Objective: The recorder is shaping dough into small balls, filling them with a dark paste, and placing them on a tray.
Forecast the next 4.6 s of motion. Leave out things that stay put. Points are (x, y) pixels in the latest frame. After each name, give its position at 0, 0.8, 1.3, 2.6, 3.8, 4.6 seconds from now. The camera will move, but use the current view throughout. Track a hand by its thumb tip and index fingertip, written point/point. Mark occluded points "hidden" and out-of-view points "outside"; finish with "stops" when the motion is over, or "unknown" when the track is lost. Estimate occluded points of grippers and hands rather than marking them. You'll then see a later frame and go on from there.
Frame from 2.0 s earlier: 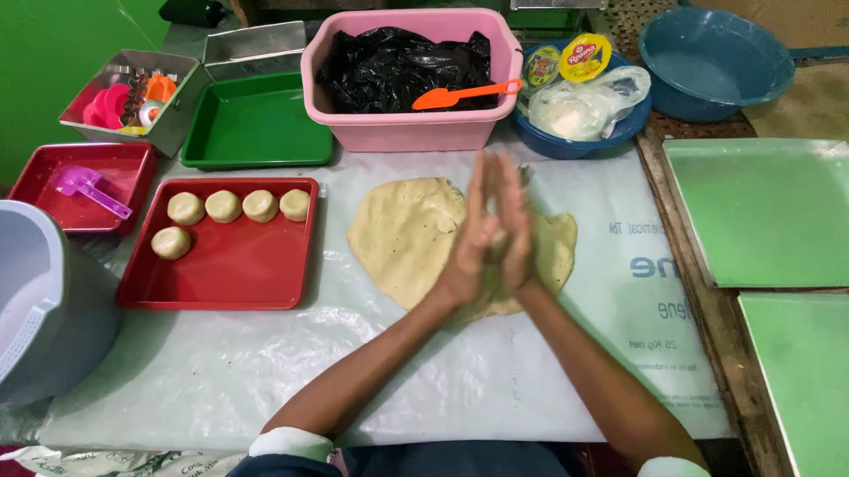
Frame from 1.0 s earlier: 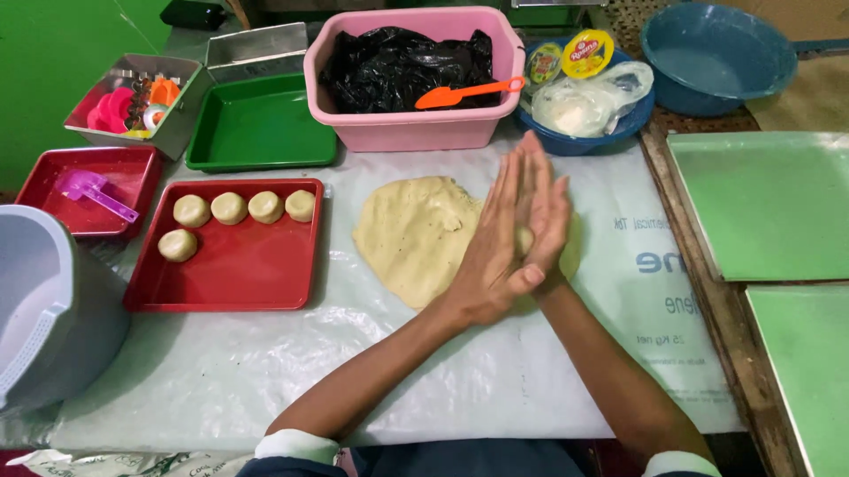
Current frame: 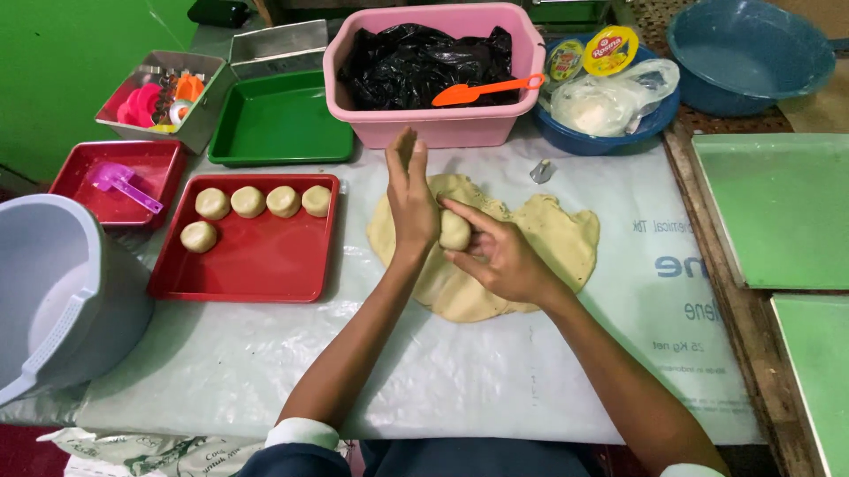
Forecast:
smooth round dough ball: (454, 231) (478, 206) (474, 210) (482, 226) stops
left hand: (421, 143)/(410, 123) (487, 209)/(477, 168) (485, 202)/(479, 168) (484, 218)/(479, 173) stops
right hand: (449, 265)/(444, 199) (474, 225)/(476, 185) (465, 231)/(475, 190) (455, 245)/(465, 209) stops

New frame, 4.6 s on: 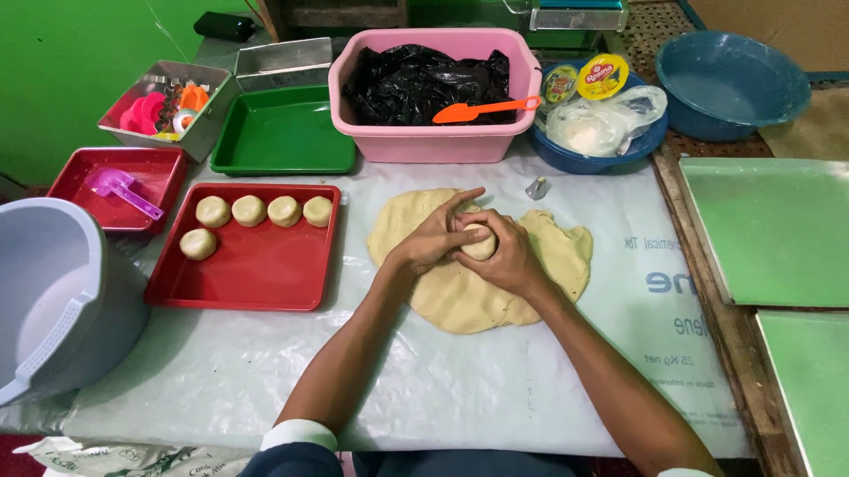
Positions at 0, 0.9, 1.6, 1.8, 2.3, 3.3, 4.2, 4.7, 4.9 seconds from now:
left hand: (479, 236)/(477, 193) (483, 229)/(474, 181) (481, 218)/(477, 185) (480, 219)/(475, 183) (485, 228)/(480, 184) (483, 222)/(478, 186) (486, 237)/(482, 192) stops
right hand: (453, 255)/(461, 222) (458, 245)/(471, 210) (458, 247)/(466, 212) (456, 250)/(464, 213) (463, 245)/(474, 205) (459, 254)/(463, 216) (458, 245)/(473, 218) (456, 248)/(473, 218) (455, 245)/(469, 208)

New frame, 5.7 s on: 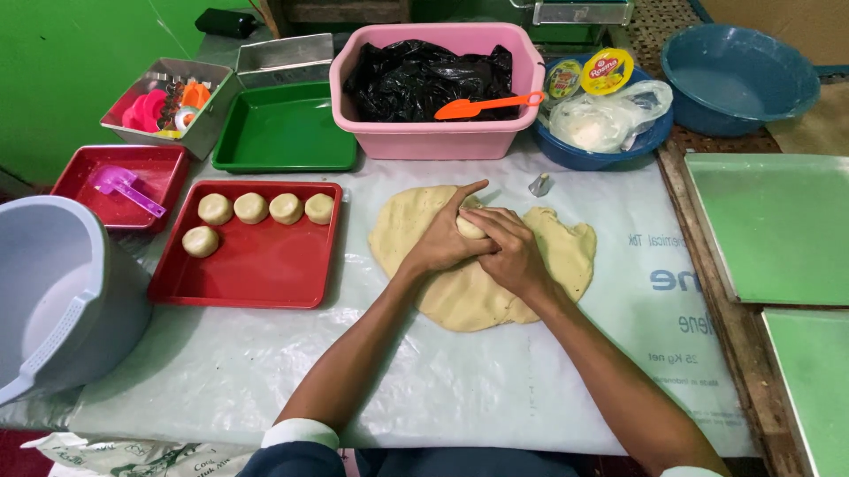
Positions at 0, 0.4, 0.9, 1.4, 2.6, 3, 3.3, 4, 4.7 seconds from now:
left hand: (494, 248)/(484, 180) (492, 241)/(481, 179) (490, 241)/(482, 180) (491, 244)/(480, 181) (486, 226)/(475, 180) (489, 242)/(479, 183) (491, 233)/(484, 183) (490, 231)/(481, 183) (490, 240)/(484, 186)
right hand: (476, 233)/(461, 215) (481, 236)/(464, 205) (478, 238)/(461, 209) (473, 238)/(457, 214) (457, 247)/(466, 204) (470, 237)/(480, 209) (465, 243)/(470, 208) (457, 246)/(470, 212) (461, 247)/(468, 220)

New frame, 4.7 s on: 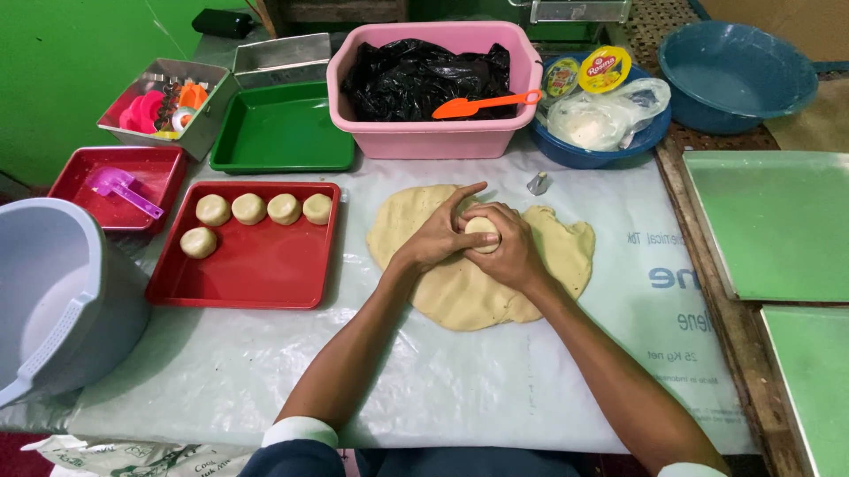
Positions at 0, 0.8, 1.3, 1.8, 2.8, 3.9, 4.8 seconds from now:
smooth round dough ball: (482, 235) (479, 230) (474, 229) (484, 229) (485, 236) (509, 202) (220, 252)
left hand: (489, 238)/(483, 184) (483, 222)/(478, 181) (490, 240)/(486, 183) (487, 242)/(487, 189) (487, 237)/(485, 188) (465, 188)/(473, 180) (403, 199)/(427, 191)
right hand: (460, 245)/(467, 218) (456, 243)/(465, 220) (456, 243)/(469, 211) (460, 240)/(471, 215) (461, 241)/(469, 221) (489, 207)/(524, 169) (209, 275)/(193, 237)

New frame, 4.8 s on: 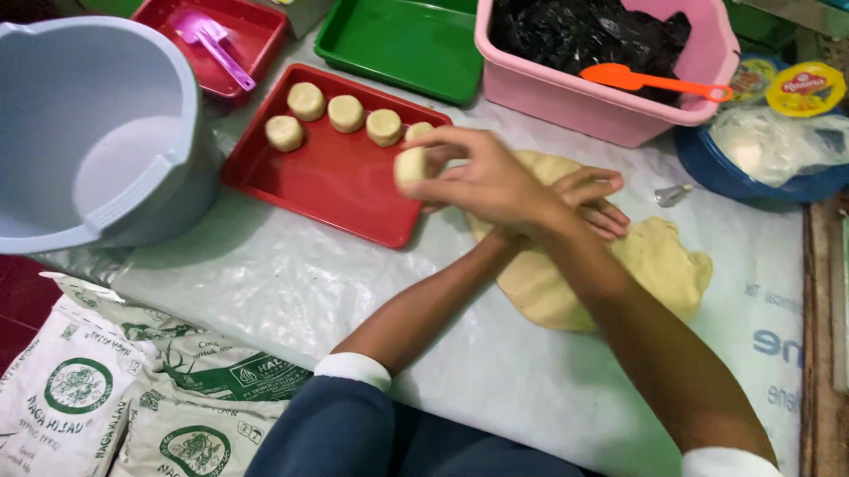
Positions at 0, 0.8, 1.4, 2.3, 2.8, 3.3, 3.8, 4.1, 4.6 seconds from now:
smooth round dough ball: (413, 171) (346, 152) (380, 157) stops
rough lump of dough: hidden hidden hidden (773, 255) (807, 284) (814, 285) outside outside (734, 237)
left hand: (602, 183)/(619, 181) (621, 202)/(634, 192) (615, 206)/(635, 186) (750, 262)/(783, 236) (820, 287)/outside (794, 274)/(825, 243) (780, 274)/(799, 237) (757, 255)/(764, 224) (790, 233)/(768, 200)
right hand: (417, 195)/(406, 149) (341, 168)/(351, 146) (591, 198)/(593, 169) (742, 244)/(754, 225) (774, 244)/(788, 260) (794, 233)/(782, 277) outside outside (736, 271)/(738, 249)

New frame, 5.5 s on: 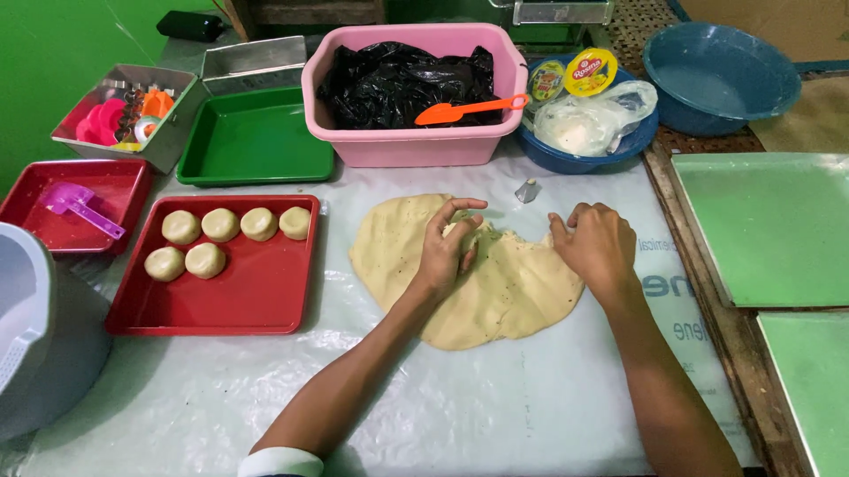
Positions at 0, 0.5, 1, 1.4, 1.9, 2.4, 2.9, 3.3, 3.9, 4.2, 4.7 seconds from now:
small scrap of dough: (578, 233) (580, 231) (584, 221) (605, 219) (508, 213) hidden hidden hidden hidden hidden hidden
left hand: (477, 218)/(483, 204) (477, 223)/(485, 205) (480, 225)/(487, 206) (482, 227)/(490, 209) (474, 206)/(466, 188) (488, 223)/(469, 186) (465, 208)/(477, 212) (468, 210)/(475, 221) (434, 192)/(464, 187) (418, 183)/(458, 182) (424, 200)/(432, 176)
right hand: (553, 220)/(574, 235) (549, 212)/(570, 240) (564, 185)/(575, 232) (625, 170)/(608, 209) (518, 224)/(516, 199) (486, 243)/(495, 230) (518, 221)/(509, 232) (505, 228)/(501, 241) (443, 248)/(447, 206) (466, 204)/(462, 208) (466, 205)/(482, 254)

